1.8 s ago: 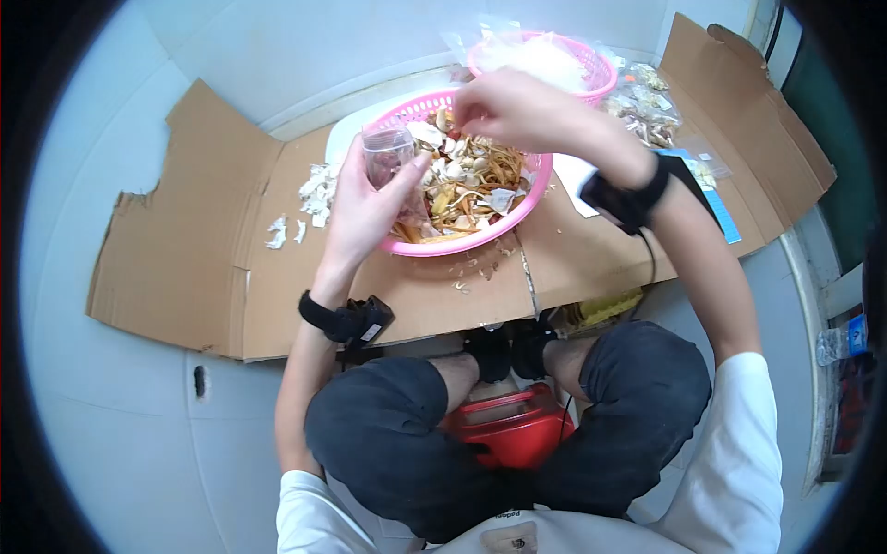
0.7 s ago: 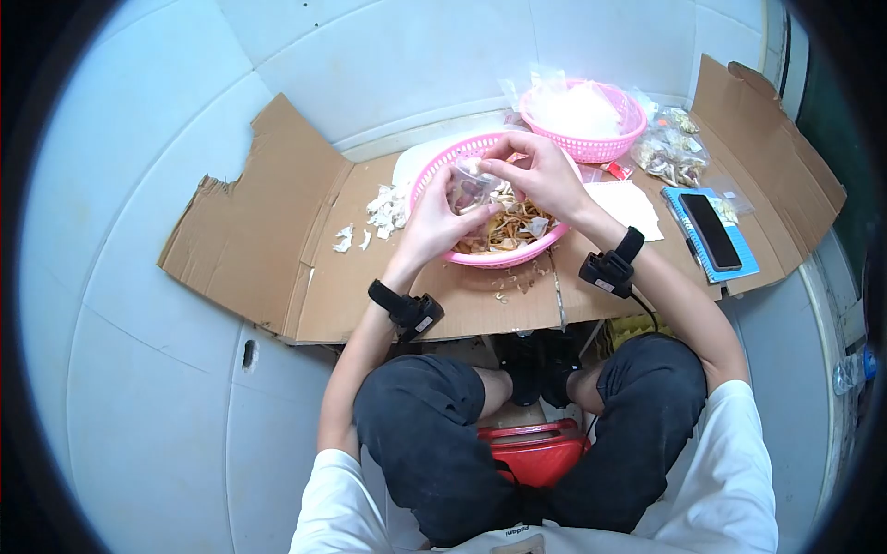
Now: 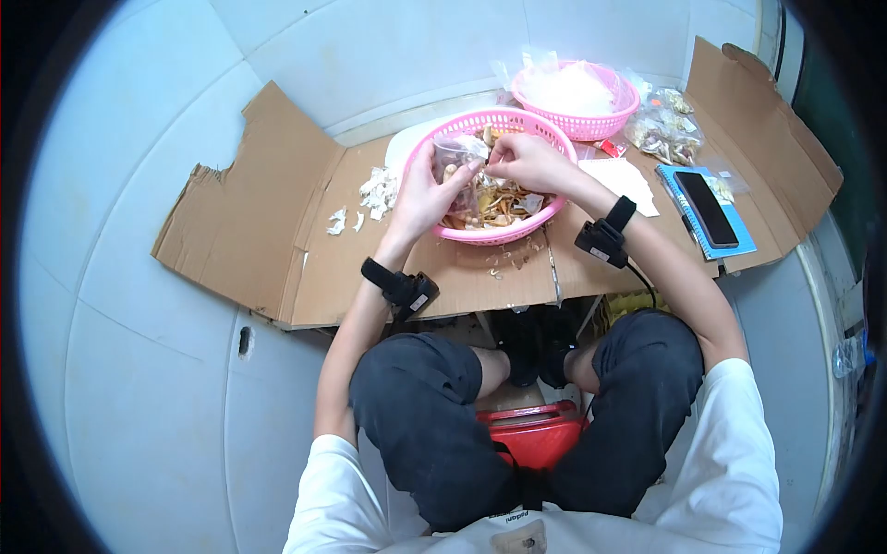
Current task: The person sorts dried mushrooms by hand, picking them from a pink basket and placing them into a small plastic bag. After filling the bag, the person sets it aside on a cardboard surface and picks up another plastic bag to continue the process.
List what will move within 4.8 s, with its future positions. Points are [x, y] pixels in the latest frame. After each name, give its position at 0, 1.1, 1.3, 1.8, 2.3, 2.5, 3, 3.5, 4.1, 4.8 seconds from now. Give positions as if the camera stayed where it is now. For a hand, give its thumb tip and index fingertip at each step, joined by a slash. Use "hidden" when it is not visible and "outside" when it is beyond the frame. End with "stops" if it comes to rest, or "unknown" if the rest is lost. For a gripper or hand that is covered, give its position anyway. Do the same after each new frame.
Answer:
small clear plastic bag: [455, 166] [463, 171] [467, 175] [471, 181] [467, 175] [461, 177] [458, 174] [466, 175] [461, 172] [467, 179]
dried mushroom strip: hidden [480, 116] [464, 142] hidden hidden hidden hidden hidden hidden hidden
left hand: [476, 167]/[463, 148] [483, 174]/[464, 155] [490, 183]/[472, 164] [486, 194]/[479, 171] [480, 176]/[472, 157] [481, 182]/[471, 151] [481, 175]/[468, 149] [483, 184]/[473, 155] [478, 174]/[466, 149] [493, 190]/[475, 157]
right hand: [485, 170]/[496, 165] [488, 127]/[490, 129] [481, 147]/[484, 143] [485, 175]/[483, 174] [476, 131]/[470, 152] [466, 172]/[459, 171] [476, 171]/[462, 154] [472, 173]/[457, 127] [478, 138]/[467, 151] [469, 156]/[471, 174]

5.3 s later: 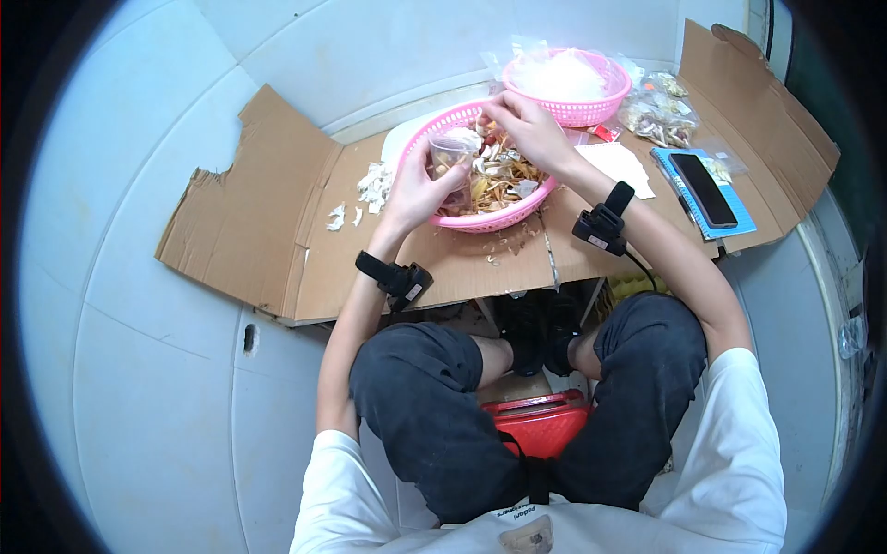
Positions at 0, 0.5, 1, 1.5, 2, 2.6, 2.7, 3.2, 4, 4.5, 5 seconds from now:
dried mushroom strip: hidden hidden hidden hidden [474, 104] [439, 130] [439, 133] [462, 114] [470, 136] [471, 126] [465, 125]
right hand: [482, 110]/[479, 125] [501, 162]/[496, 154] [486, 122]/[491, 128] [497, 158]/[495, 153] [493, 97]/[485, 97] [469, 133]/[465, 131] [472, 131]/[467, 129] [480, 107]/[472, 105] [469, 151]/[470, 151] [474, 130]/[478, 134] [473, 121]/[481, 126]

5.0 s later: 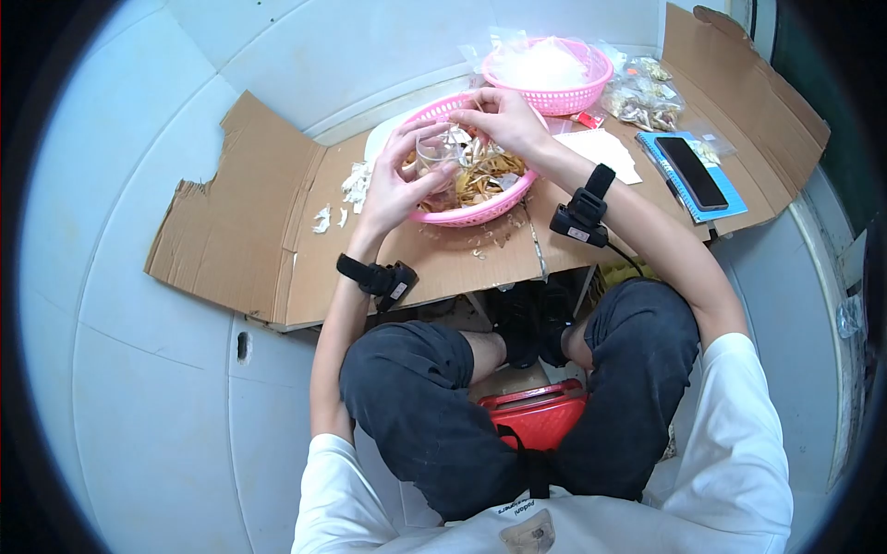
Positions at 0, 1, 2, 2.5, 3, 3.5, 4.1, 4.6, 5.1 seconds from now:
dried mushroom strip: [443, 119] [448, 124] [453, 117] [428, 115] [427, 128] hidden hidden hidden hidden
right hand: [451, 114]/[460, 119] [454, 122]/[449, 122] [459, 125]/[461, 116] [433, 116]/[435, 106] [435, 118]/[436, 126] [438, 131]/[444, 129] [437, 112]/[446, 143] [450, 82]/[445, 107] [440, 95]/[439, 116]

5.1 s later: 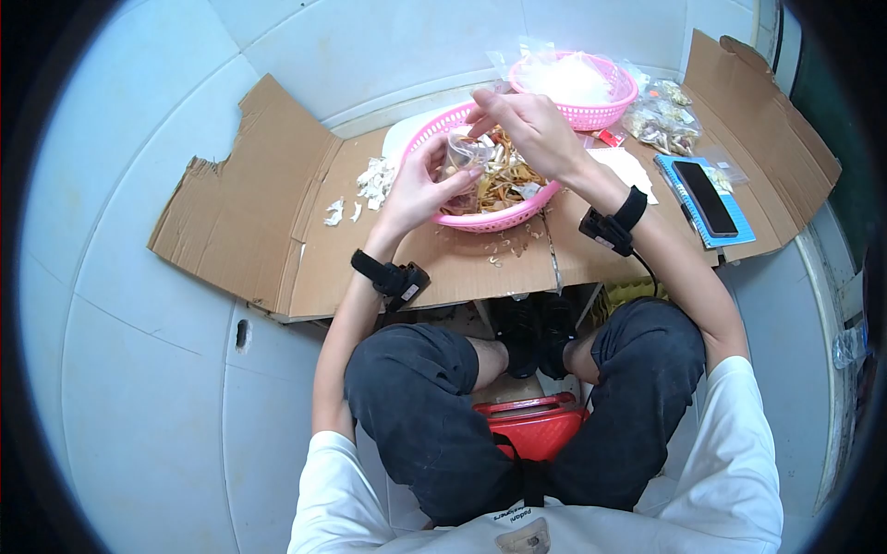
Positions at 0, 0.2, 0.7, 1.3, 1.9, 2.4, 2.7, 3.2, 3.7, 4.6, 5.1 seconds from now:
right hand: [479, 99]/[471, 119] [466, 121]/[466, 142] [489, 85]/[483, 100] [469, 113]/[469, 132] [474, 115]/[470, 133] [469, 120]/[465, 121] [462, 140]/[456, 138] [478, 108]/[470, 114] [516, 175]/[503, 167] [512, 99]/[508, 91] [477, 155]/[473, 144]

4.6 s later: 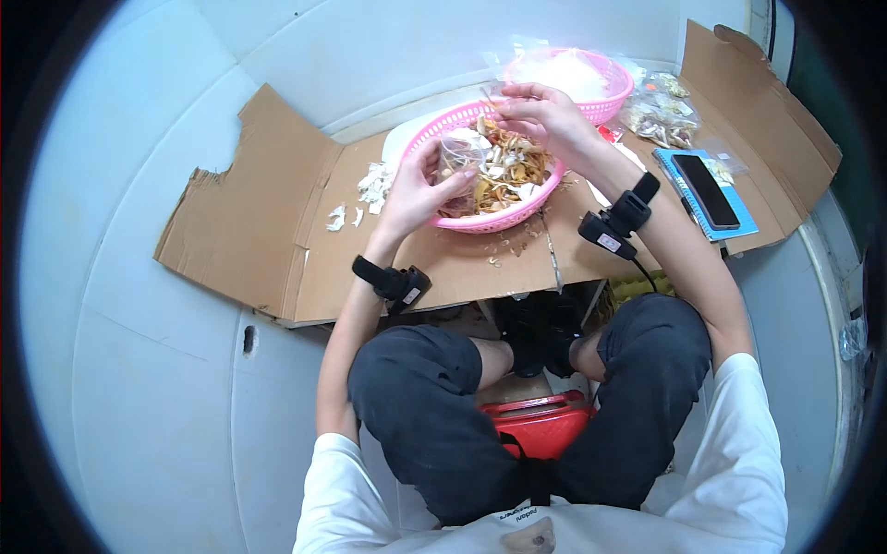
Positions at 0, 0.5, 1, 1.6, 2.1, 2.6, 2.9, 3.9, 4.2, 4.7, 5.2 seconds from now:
right hand: [504, 99]/[501, 91] [471, 156]/[467, 146] [466, 132]/[454, 146] [506, 158]/[496, 149] [497, 161]/[501, 160] [507, 172]/[490, 166] [505, 160]/[498, 156] [472, 109]/[481, 109] [468, 117]/[479, 115] [466, 141]/[478, 138] [467, 111]/[470, 133]

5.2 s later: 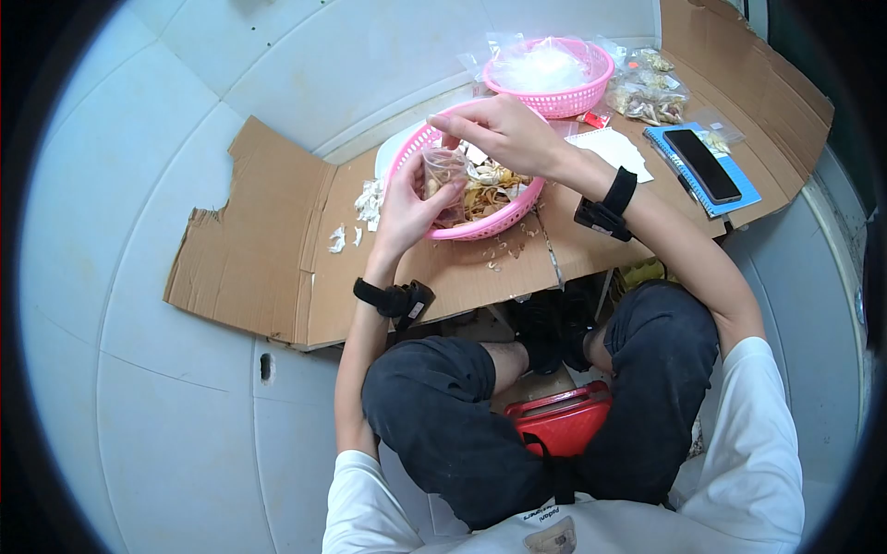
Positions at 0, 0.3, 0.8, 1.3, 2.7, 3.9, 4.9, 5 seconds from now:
right hand: [438, 122]/[448, 142] [434, 124]/[434, 132] [435, 127]/[428, 145] [453, 96]/[447, 123] [499, 155]/[481, 146] [457, 106]/[458, 114] [448, 144]/[451, 142] [448, 149]/[449, 148]

